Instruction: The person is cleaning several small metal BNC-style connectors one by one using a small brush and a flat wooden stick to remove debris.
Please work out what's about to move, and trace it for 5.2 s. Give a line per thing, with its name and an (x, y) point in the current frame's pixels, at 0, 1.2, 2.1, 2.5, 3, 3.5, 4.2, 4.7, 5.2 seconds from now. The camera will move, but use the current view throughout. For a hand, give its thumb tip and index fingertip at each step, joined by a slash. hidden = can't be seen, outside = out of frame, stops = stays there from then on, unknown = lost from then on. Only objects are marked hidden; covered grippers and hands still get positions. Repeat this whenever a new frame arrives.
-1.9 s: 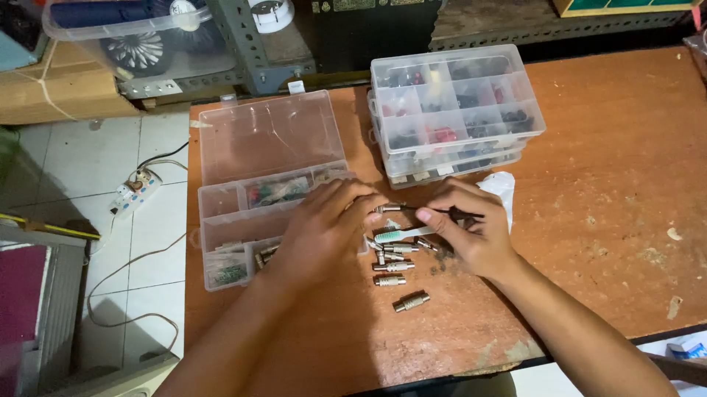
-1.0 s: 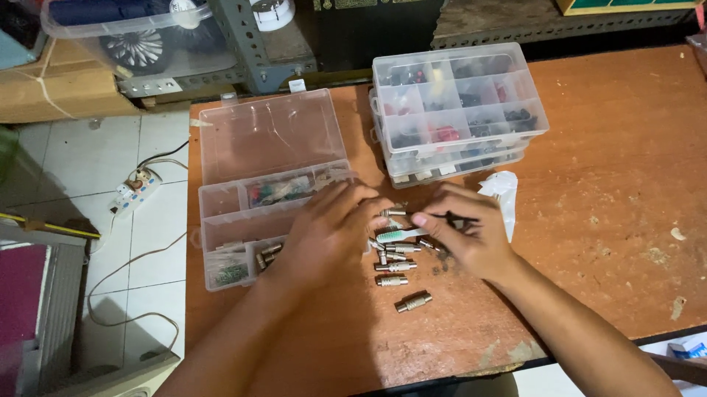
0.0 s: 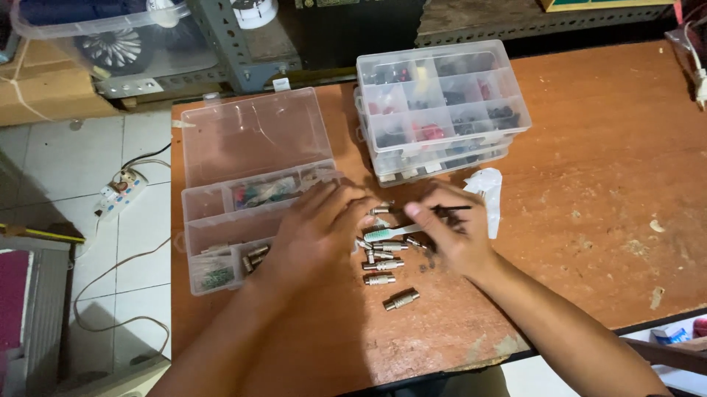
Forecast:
small black spoolie brush: (433, 208) (448, 207) (424, 235) (428, 225) (422, 231) (423, 234) (426, 223) (423, 222) (420, 213)
silver connector with spring tail: (377, 211) (336, 183) (356, 209) (358, 211) (355, 211) (353, 208) (357, 205) (352, 204) (351, 202)
left hand: (373, 211)/(374, 205) (345, 190)/(344, 174) (358, 215)/(363, 202) (362, 218)/(367, 206) (354, 204)/(364, 204) (351, 197)/(361, 202) (361, 211)/(366, 198) (357, 208)/(360, 197) (352, 202)/(359, 193)
right hand: (410, 208)/(421, 225) (434, 200)/(437, 220) (402, 230)/(407, 240) (410, 208)/(426, 246) (399, 224)/(404, 234) (405, 227)/(404, 232) (410, 205)/(414, 241) (401, 211)/(411, 237) (403, 215)/(409, 212)

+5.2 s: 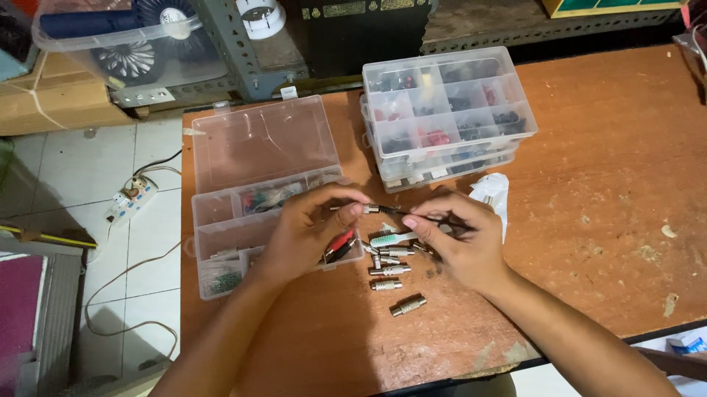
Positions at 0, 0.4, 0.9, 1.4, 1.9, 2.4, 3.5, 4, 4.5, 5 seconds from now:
small black spoolie brush: (426, 218) (429, 215) (430, 210) (433, 203) (419, 194) (411, 198) (422, 209) (420, 207) (420, 209) (411, 213)
white toothbrush with green bristles: (415, 235) (415, 235) (415, 235) (415, 235) (415, 235) (415, 235) (415, 235) (415, 235) (437, 251) (444, 244)
silver connector with spring tail: (358, 207) (356, 203) (355, 199) (351, 196) (308, 197) (235, 241) (240, 230) stops
small metal connector with gold pin: (422, 248) (422, 248) (422, 248) (422, 248) (422, 248) (422, 248) (422, 248) (422, 248) (399, 224) (372, 195)
left hand: (359, 207)/(366, 198) (363, 210)/(364, 192) (364, 210)/(363, 189) (362, 208)/(359, 189) (319, 208)/(321, 188) (228, 247)/(255, 248) (412, 253)/(416, 246) (401, 267)/(414, 250) (408, 243)/(413, 231) (368, 195)/(376, 177)
right hand: (409, 220)/(415, 217) (411, 208)/(423, 201) (407, 207)/(419, 200) (417, 203)/(423, 200) (415, 195)/(416, 186) (409, 191)/(414, 187) (411, 209)/(410, 211) (410, 208)/(411, 212) (415, 215)/(409, 223) (421, 236)/(416, 228)

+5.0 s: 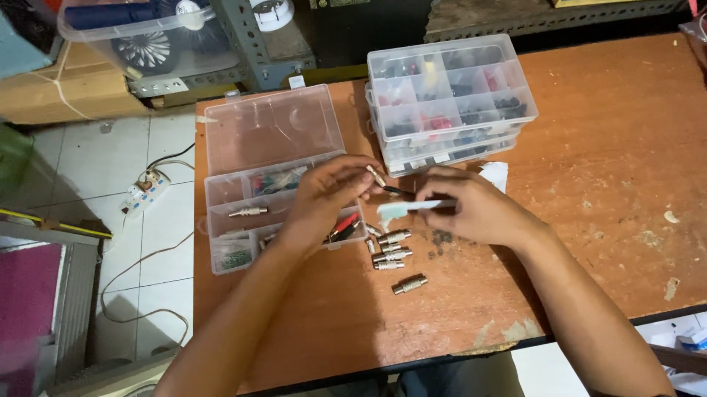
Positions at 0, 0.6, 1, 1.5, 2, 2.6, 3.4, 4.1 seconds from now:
white toothbrush with green bristles: (437, 204) (441, 179) (444, 176) (437, 188) (436, 179) (405, 170) (429, 182) (434, 254)
small metal connector with gold pin: (376, 176) (381, 178) (384, 173) (379, 173) (375, 170) (347, 152) (363, 166) (376, 239)
left hand: (371, 177)/(380, 160) (373, 178)/(380, 165) (379, 179)/(384, 158) (376, 180)/(384, 157) (368, 174)/(375, 153) (342, 159)/(349, 136) (359, 172)/(364, 150) (367, 245)/(378, 222)
right hand: (424, 219)/(419, 211) (428, 178)/(413, 166) (431, 175)/(419, 163) (419, 185)/(410, 179) (421, 173)/(408, 168) (392, 171)/(378, 153) (408, 184)/(407, 175) (428, 253)/(416, 240)

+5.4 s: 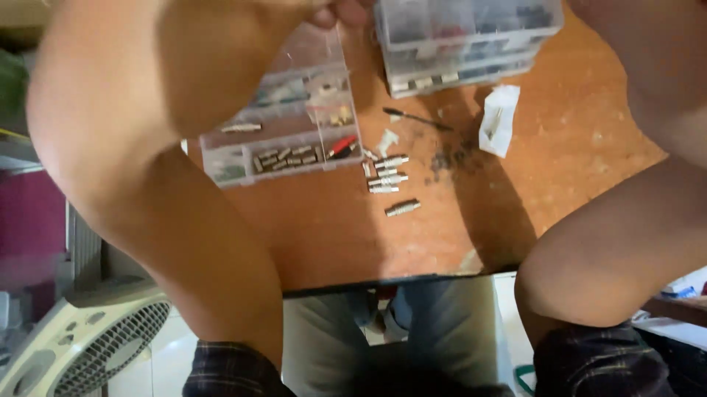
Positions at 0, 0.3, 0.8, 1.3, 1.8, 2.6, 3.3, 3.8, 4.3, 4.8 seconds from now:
left hand: outside/(345, 14) (345, 14)/outside outside outside outside outside outside outside outside outside
right hand: outside/(579, 5) outside outside outside outside outside outside outside outside outside

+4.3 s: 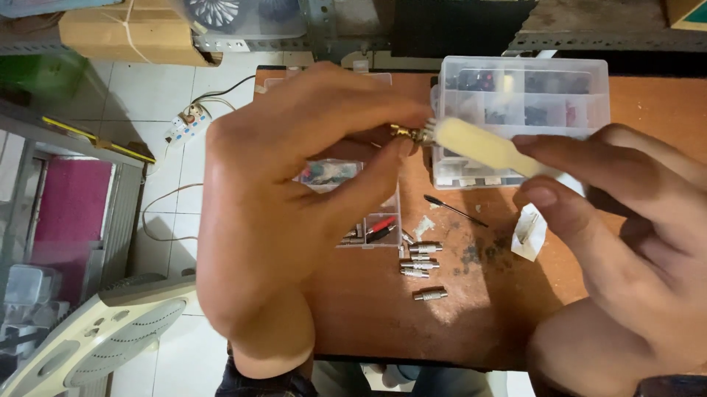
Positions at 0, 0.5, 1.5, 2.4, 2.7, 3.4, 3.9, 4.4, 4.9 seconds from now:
white toothbrush with green bristles: (561, 179) (560, 164) (550, 182) (554, 181) (556, 175) (557, 174) (581, 166) (578, 189) (578, 184)
small metal connector with gold pin: (413, 135) (403, 126) (399, 137) (409, 152) (404, 141) (421, 132) (424, 118) (436, 124) (441, 122)
left hand: (399, 132)/(421, 113) (382, 118)/(394, 108) (378, 124)/(393, 118) (390, 151)/(395, 128) (387, 147)/(391, 120) (398, 141)/(400, 114) (411, 134)/(408, 102) (425, 132)/(422, 112) (417, 114)/(443, 86)
right hand: (539, 188)/(531, 136) (544, 168)/(529, 130) (533, 191)/(515, 147) (532, 180)/(521, 140) (524, 182)/(511, 136) (534, 179)/(517, 137) (556, 174)/(537, 139) (548, 189)/(539, 143) (547, 189)/(531, 153)

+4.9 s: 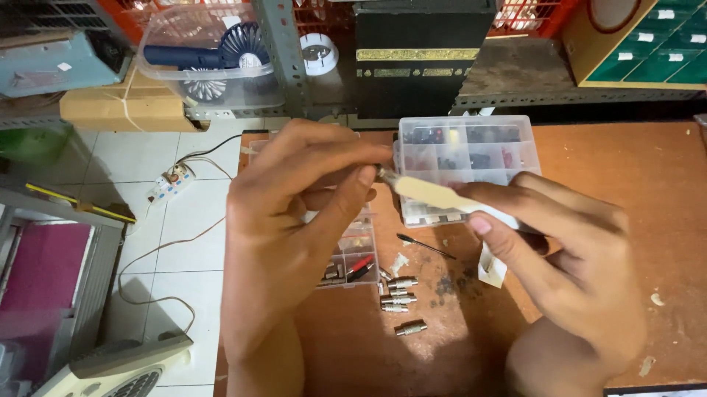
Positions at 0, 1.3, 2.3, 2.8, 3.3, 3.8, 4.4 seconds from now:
white toothbrush with green bristles: (497, 214) (493, 203) (482, 191) (495, 194) (487, 206) (503, 190) (400, 202)
small metal connector with gold pin: (387, 175) (389, 176) (381, 161) (371, 153) (358, 149) (373, 159) (422, 198)
left hand: (370, 171)/(386, 151) (391, 188)/(375, 119) (380, 181)/(366, 134) (366, 164)/(381, 135) (370, 162)/(369, 116) (384, 172)/(373, 129) (423, 214)/(429, 178)
right hand: (476, 219)/(462, 193) (476, 206)/(461, 176) (466, 198)/(456, 164) (470, 199)/(464, 173) (464, 213)/(454, 179) (487, 199)/(477, 165) (428, 240)/(431, 219)

